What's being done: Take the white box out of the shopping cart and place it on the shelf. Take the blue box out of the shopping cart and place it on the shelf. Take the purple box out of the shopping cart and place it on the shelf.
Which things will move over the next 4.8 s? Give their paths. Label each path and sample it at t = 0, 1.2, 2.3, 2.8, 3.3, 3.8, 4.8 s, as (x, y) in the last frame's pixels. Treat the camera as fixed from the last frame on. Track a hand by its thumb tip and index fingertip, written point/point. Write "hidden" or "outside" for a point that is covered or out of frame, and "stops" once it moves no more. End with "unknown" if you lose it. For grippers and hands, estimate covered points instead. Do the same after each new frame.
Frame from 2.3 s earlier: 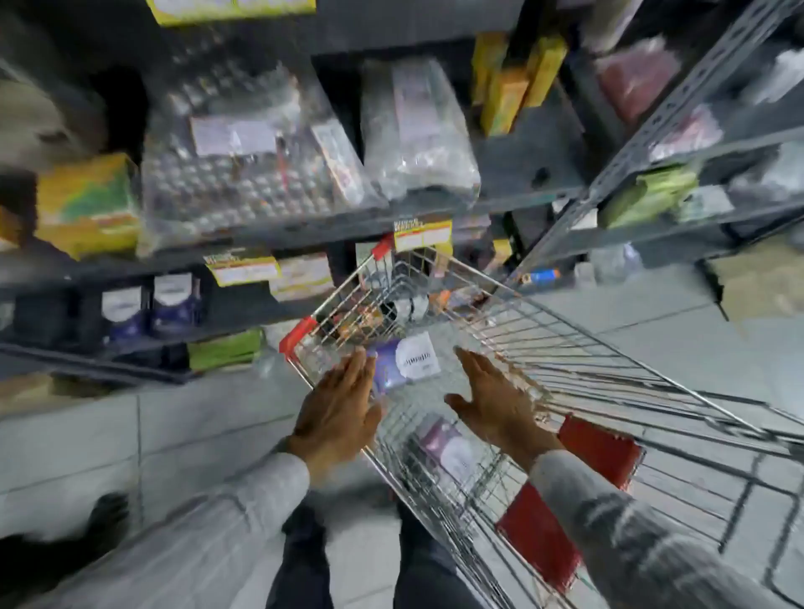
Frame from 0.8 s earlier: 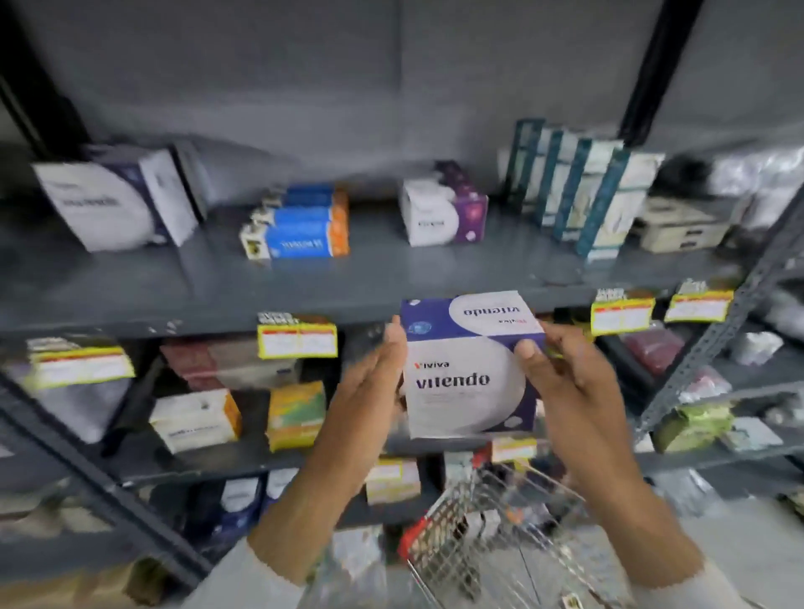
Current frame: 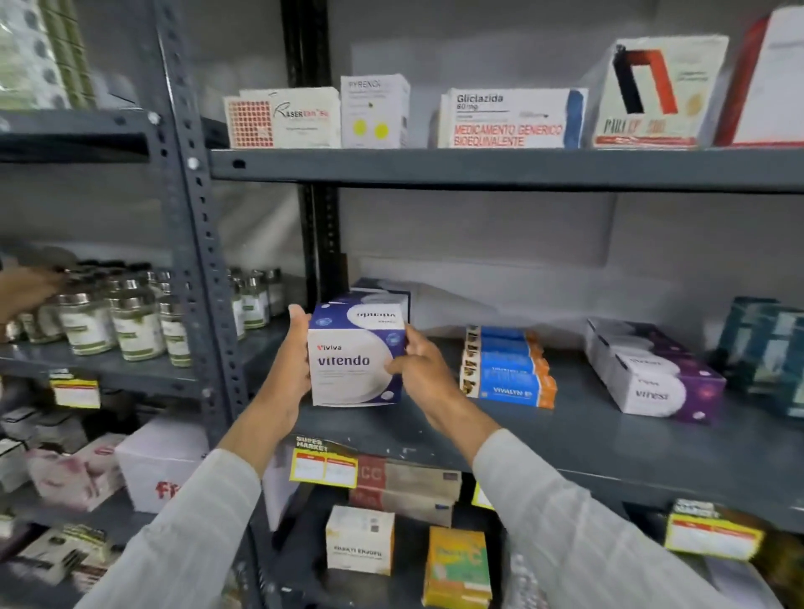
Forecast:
white Vitendo box: (358, 352) hidden hidden (341, 357) stops
blue and orange Vivalyn box: hidden outside outside outside (542, 407) (518, 410) hidden
left hand: (296, 301)/(344, 315) outside outside outside/(619, 555) (481, 430)/(452, 403) (478, 422)/(456, 399) outside
right hand: (388, 373)/(381, 331) outside outside outside (562, 421)/(555, 389) (545, 427)/(538, 391) outside

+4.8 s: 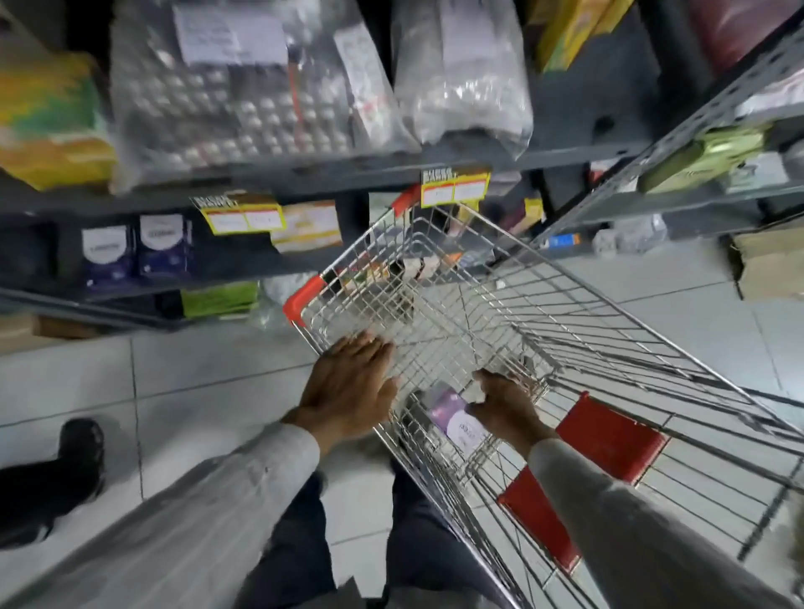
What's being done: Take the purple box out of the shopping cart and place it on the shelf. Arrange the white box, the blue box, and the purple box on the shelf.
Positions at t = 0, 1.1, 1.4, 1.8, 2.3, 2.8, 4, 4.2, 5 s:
purple Virest box: (454, 421) (461, 339) outside hidden hidden hidden hidden hidden hidden
left hand: (394, 375)/(389, 339) (384, 319)/(375, 260) unknown
right hand: (466, 407)/(474, 375) (465, 394)/(495, 300) (469, 123)/outside unknown

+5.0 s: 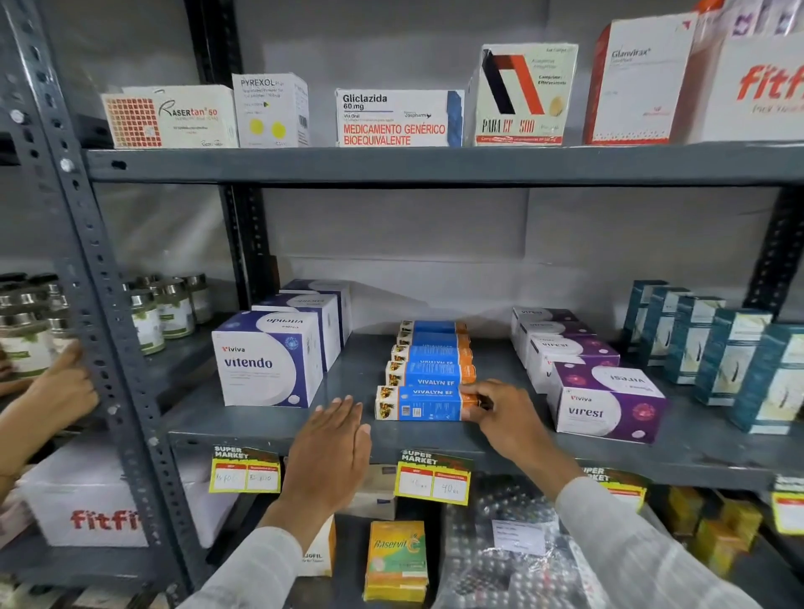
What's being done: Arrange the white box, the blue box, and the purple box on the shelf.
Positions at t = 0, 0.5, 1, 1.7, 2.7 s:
purple Virest box: (607, 402) (607, 402) (607, 402) (607, 402) (591, 396)
right hand: (465, 410)/(462, 387) (462, 418)/(467, 411) (464, 412)/(465, 391) (464, 412)/(464, 392) (547, 414)/(611, 374)

